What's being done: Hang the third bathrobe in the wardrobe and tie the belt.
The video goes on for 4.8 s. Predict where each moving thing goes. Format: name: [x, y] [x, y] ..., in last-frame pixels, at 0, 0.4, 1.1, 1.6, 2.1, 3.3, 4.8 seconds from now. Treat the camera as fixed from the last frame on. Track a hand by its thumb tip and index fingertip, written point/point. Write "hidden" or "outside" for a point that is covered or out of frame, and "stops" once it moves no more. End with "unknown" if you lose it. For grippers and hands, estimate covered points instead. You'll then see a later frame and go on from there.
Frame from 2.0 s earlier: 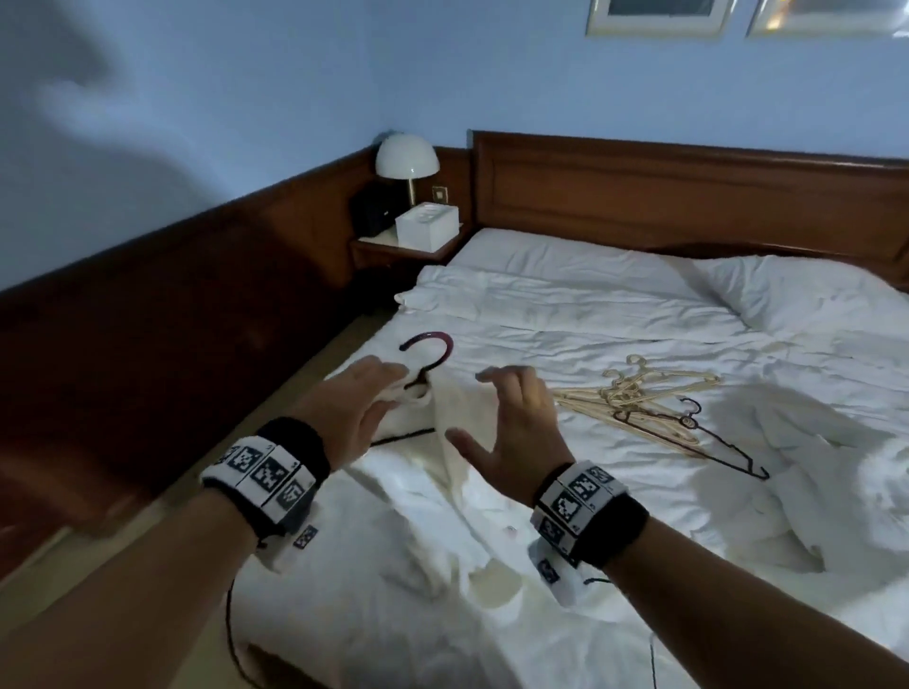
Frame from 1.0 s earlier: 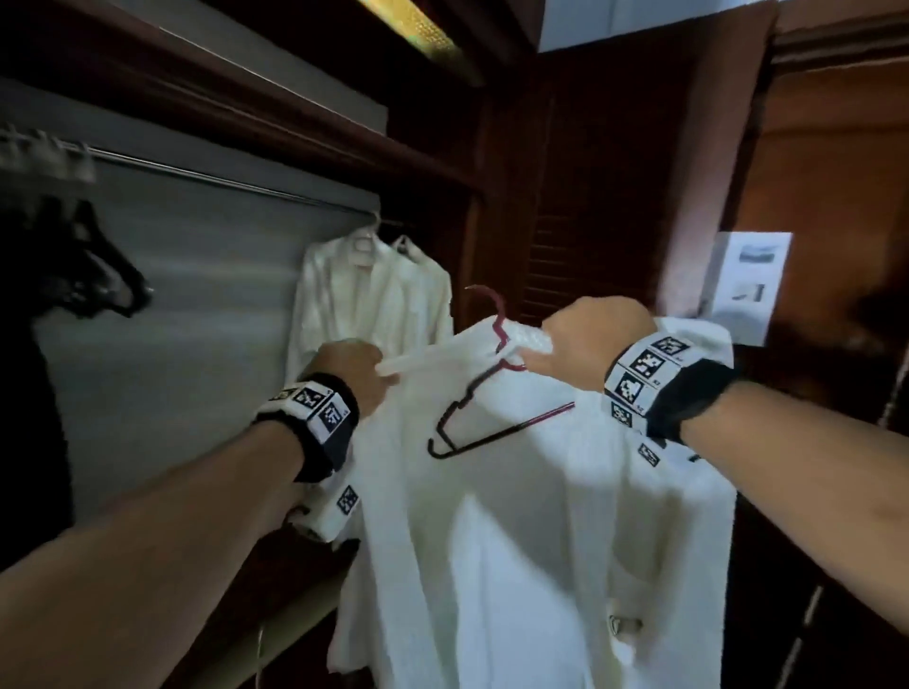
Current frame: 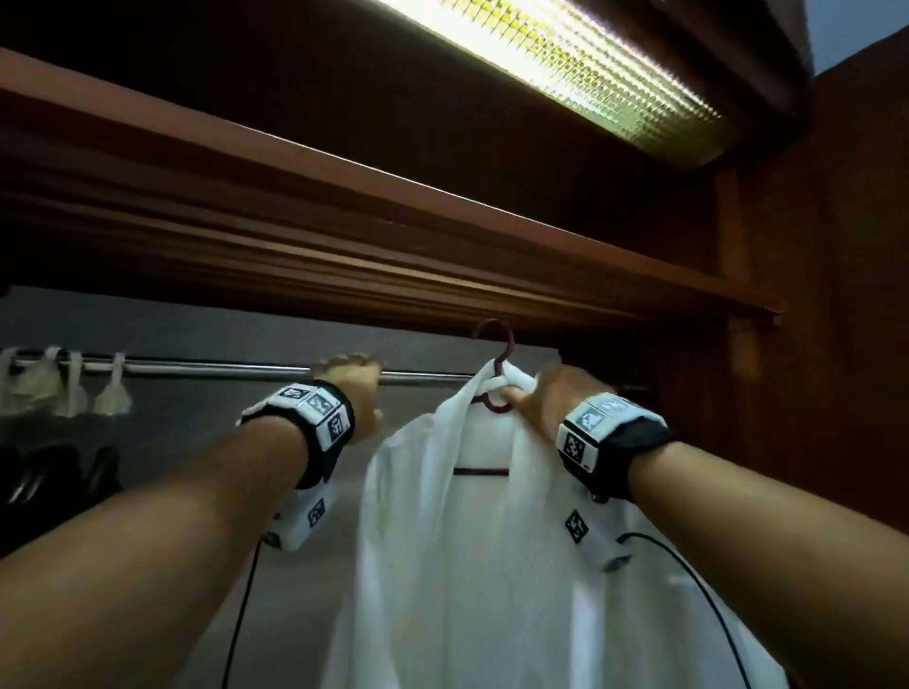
white bathrobe: [511, 554] [456, 516] [440, 539] [443, 544] [440, 547] [450, 559] [481, 645]
dark red plastic hanger: [494, 405] [445, 437] [441, 435] [451, 437] [458, 438] [465, 438] hidden
left hand: [390, 410]/[381, 366] [461, 377]/[435, 364] [464, 379]/[432, 376] [464, 380]/[427, 380] [456, 420]/[425, 408] [441, 433]/[429, 444] outside
right hand: [502, 386]/[520, 392] [456, 422]/[451, 403] [445, 422]/[461, 444] [455, 425]/[473, 443] [461, 423]/[470, 426] [480, 447]/[496, 450] outside

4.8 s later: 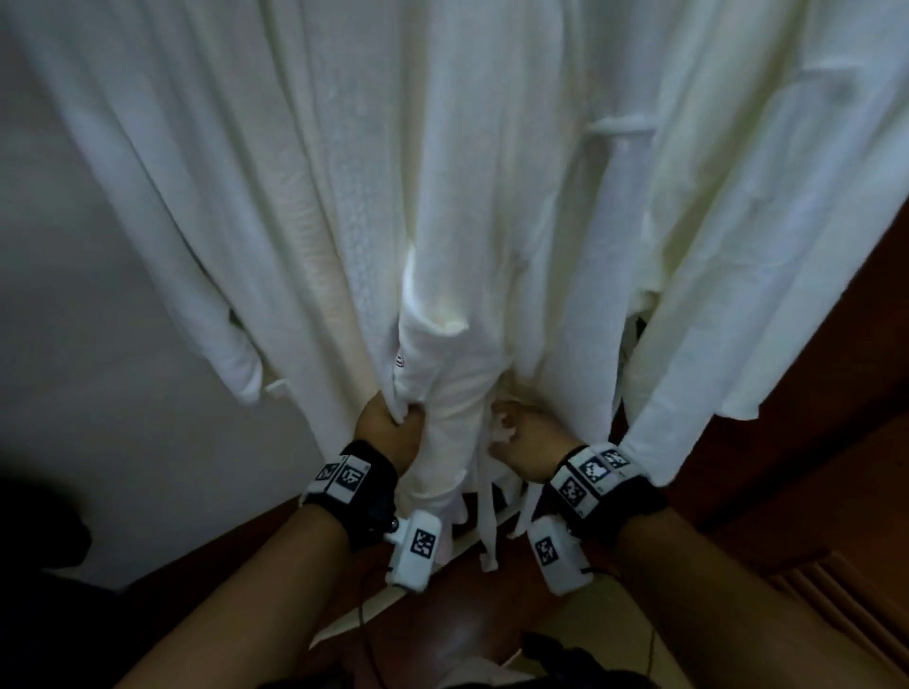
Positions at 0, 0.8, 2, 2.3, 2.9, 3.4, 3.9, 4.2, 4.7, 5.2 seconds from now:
white bathrobe: [412, 241] [428, 250] [419, 241] [408, 265] [396, 250] [387, 264] [349, 249] [338, 265] [359, 312] [426, 403]
left hand: [415, 402]/[414, 398] [430, 415]/[418, 409] [375, 386]/[364, 403] [325, 437]/[351, 436] [339, 410]/[334, 379] [262, 436]/[264, 435] [103, 444]/[113, 440] [143, 459]/[131, 431] [294, 583]/[303, 582] outside
right hand: [487, 445]/[491, 407] [560, 441]/[552, 422] [394, 506]/[402, 467] [419, 464]/[434, 462] [455, 484]/[468, 502] [481, 475]/[481, 470] [547, 425]/[530, 420] [489, 487]/[476, 473] [455, 645]/[426, 619] outside

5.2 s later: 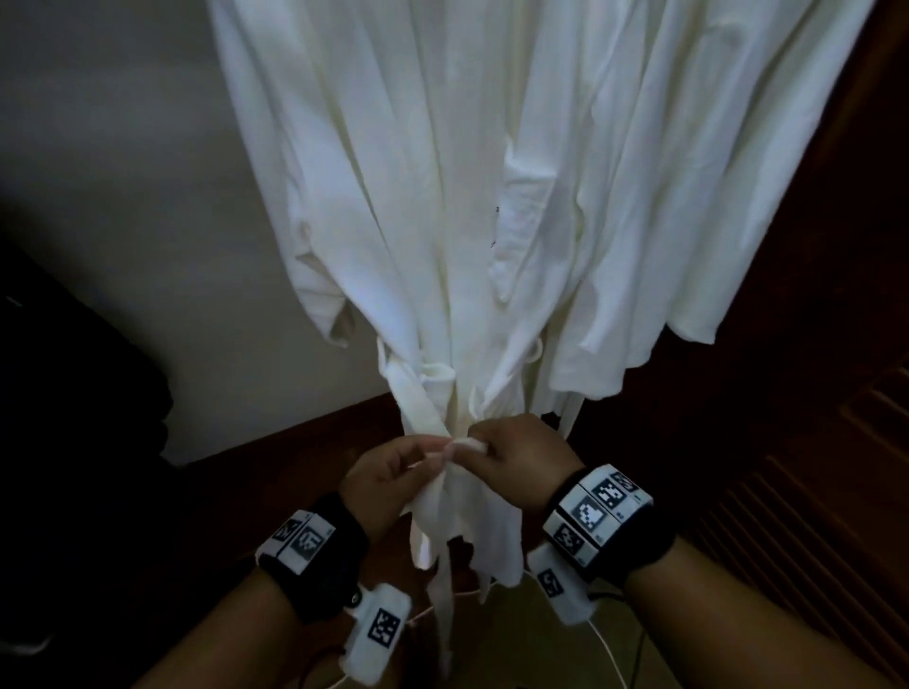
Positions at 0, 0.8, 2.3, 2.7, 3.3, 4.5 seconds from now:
white bathrobe: [440, 213] [408, 196] [376, 221] [374, 219] [390, 165] outside
left hand: [447, 462]/[453, 447] [388, 436]/[399, 436] [317, 403]/[328, 401] [324, 377]/[340, 384] [282, 243]/[294, 235] outside
right hand: [447, 446]/[493, 468] [440, 482]/[446, 459] [380, 449]/[392, 445] [377, 384]/[373, 402] [472, 271]/[491, 265] outside

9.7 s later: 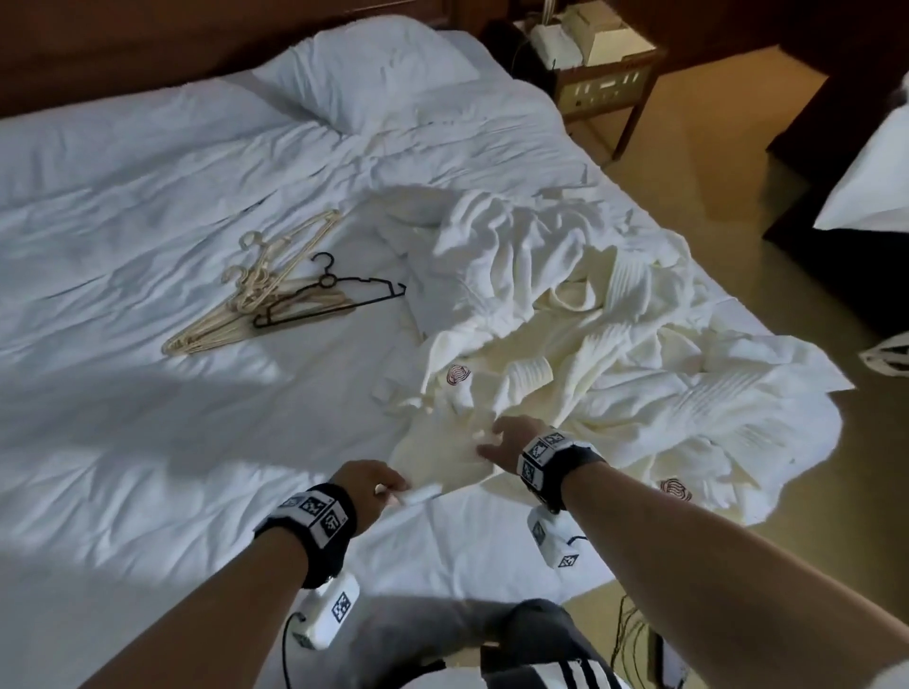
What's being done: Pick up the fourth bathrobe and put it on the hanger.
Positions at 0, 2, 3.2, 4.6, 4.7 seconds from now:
white bathrobe: [490, 405] outside [202, 552] [262, 472] [266, 479]
dark brown plastic hanger: [328, 293] [328, 293] [330, 298] [306, 334] [339, 314]
left hand: [388, 491]/[401, 484] outside [145, 505]/[133, 494] [90, 486]/[109, 467] [132, 523]/[143, 516]
right hand: [478, 447]/[497, 432] outside [356, 325]/[345, 325] [326, 408]/[325, 398] [370, 400]/[362, 392]

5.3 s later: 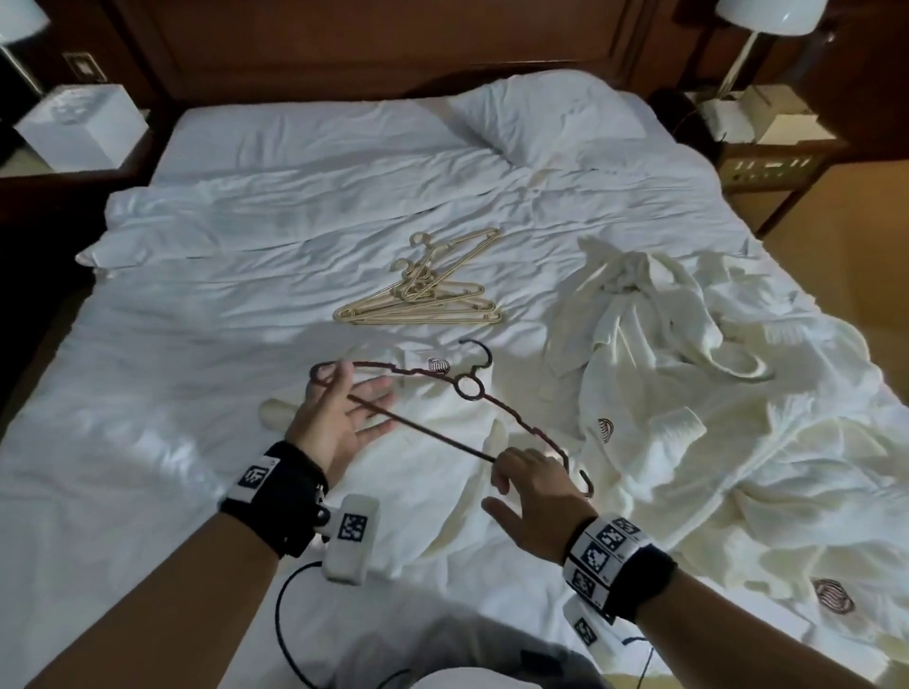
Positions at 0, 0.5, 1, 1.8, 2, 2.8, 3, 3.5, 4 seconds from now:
white bathrobe: [419, 469] [419, 469] [406, 449] [422, 449] [435, 449] [451, 440] [433, 413] [371, 1] [269, 354]
dark brown plastic hanger: [462, 402] [446, 353] [498, 369] [562, 424] [591, 415] [513, 265] [494, 227] outside outside
left hand: [349, 354]/[356, 363] [337, 321]/[355, 332] [388, 504]/[385, 488] [430, 489]/[437, 479] [428, 451]/[429, 431] [465, 303]/[450, 303] [419, 235]/[398, 246] unknown
right hand: [485, 501]/[503, 491] [492, 415]/[513, 373] [488, 424]/[513, 430] [603, 497]/[609, 476] [594, 496]/[629, 474] [468, 355]/[504, 322] [498, 295]/[508, 277] outside [285, 81]/[305, 3]

